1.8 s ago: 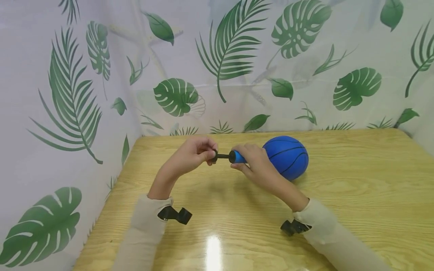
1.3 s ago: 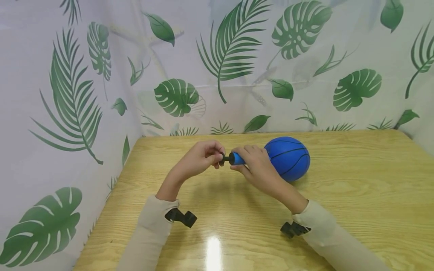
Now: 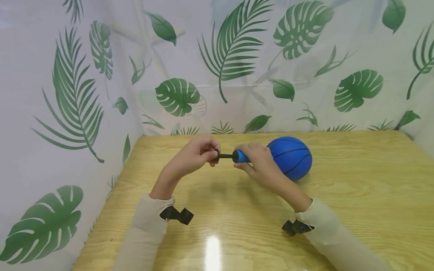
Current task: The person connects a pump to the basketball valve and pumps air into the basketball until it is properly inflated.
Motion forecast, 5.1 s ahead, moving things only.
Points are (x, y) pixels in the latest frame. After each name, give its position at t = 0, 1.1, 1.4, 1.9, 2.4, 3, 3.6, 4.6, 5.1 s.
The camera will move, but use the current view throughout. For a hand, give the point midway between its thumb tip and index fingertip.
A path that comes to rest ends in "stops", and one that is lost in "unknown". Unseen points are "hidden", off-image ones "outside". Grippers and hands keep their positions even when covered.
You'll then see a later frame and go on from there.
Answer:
blue hand pump with black plunger: (248, 157) (249, 155) (248, 155) (243, 161) (242, 162) (239, 163) (247, 157) (242, 162) (244, 160)
left hand: (225, 153) (204, 147) (210, 150) (223, 156) (222, 156) (220, 158) (200, 149) (227, 158) (227, 157)
right hand: (240, 156) (240, 154) (240, 155) (235, 160) (233, 162) (231, 164) (238, 157) (234, 163) (236, 161)

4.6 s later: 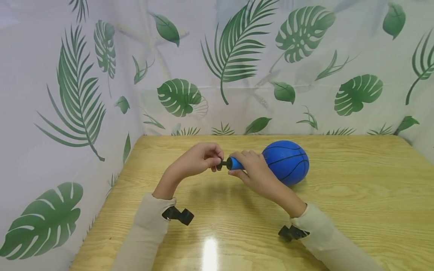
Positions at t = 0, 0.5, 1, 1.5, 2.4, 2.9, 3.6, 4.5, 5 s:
small blue basketball: (285, 163) (285, 163) (285, 163) (283, 161) (278, 158) (281, 158) (277, 159) stops
left hand: (227, 159) (228, 157) (233, 158) (229, 158) (236, 159) (247, 156) (242, 164) stops
right hand: (234, 164) (237, 162) (238, 160) (267, 144) (262, 145) (266, 145) (261, 149) stops

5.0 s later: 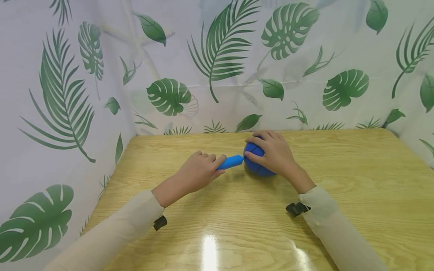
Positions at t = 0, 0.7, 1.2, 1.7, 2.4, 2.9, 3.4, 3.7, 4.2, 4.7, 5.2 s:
blue hand pump with black plunger: (227, 163) (226, 163) (225, 164) (225, 164) (224, 165) (223, 164) (221, 166) (207, 160) (193, 149) (198, 154) (190, 153)
left hand: (230, 164) (230, 164) (229, 165) (229, 164) (229, 165) (228, 165) (227, 166) (214, 160) (202, 148) (207, 151) (201, 151)

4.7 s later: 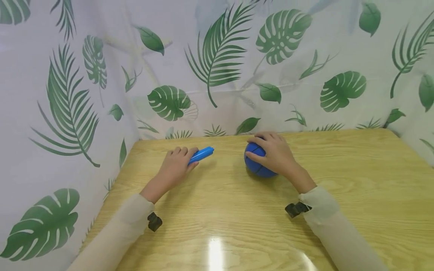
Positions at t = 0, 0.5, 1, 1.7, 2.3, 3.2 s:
blue hand pump with black plunger: (197, 157) (191, 156) (187, 159) (182, 165) stops
left hand: (206, 154) (200, 154) (197, 156) (193, 162) stops

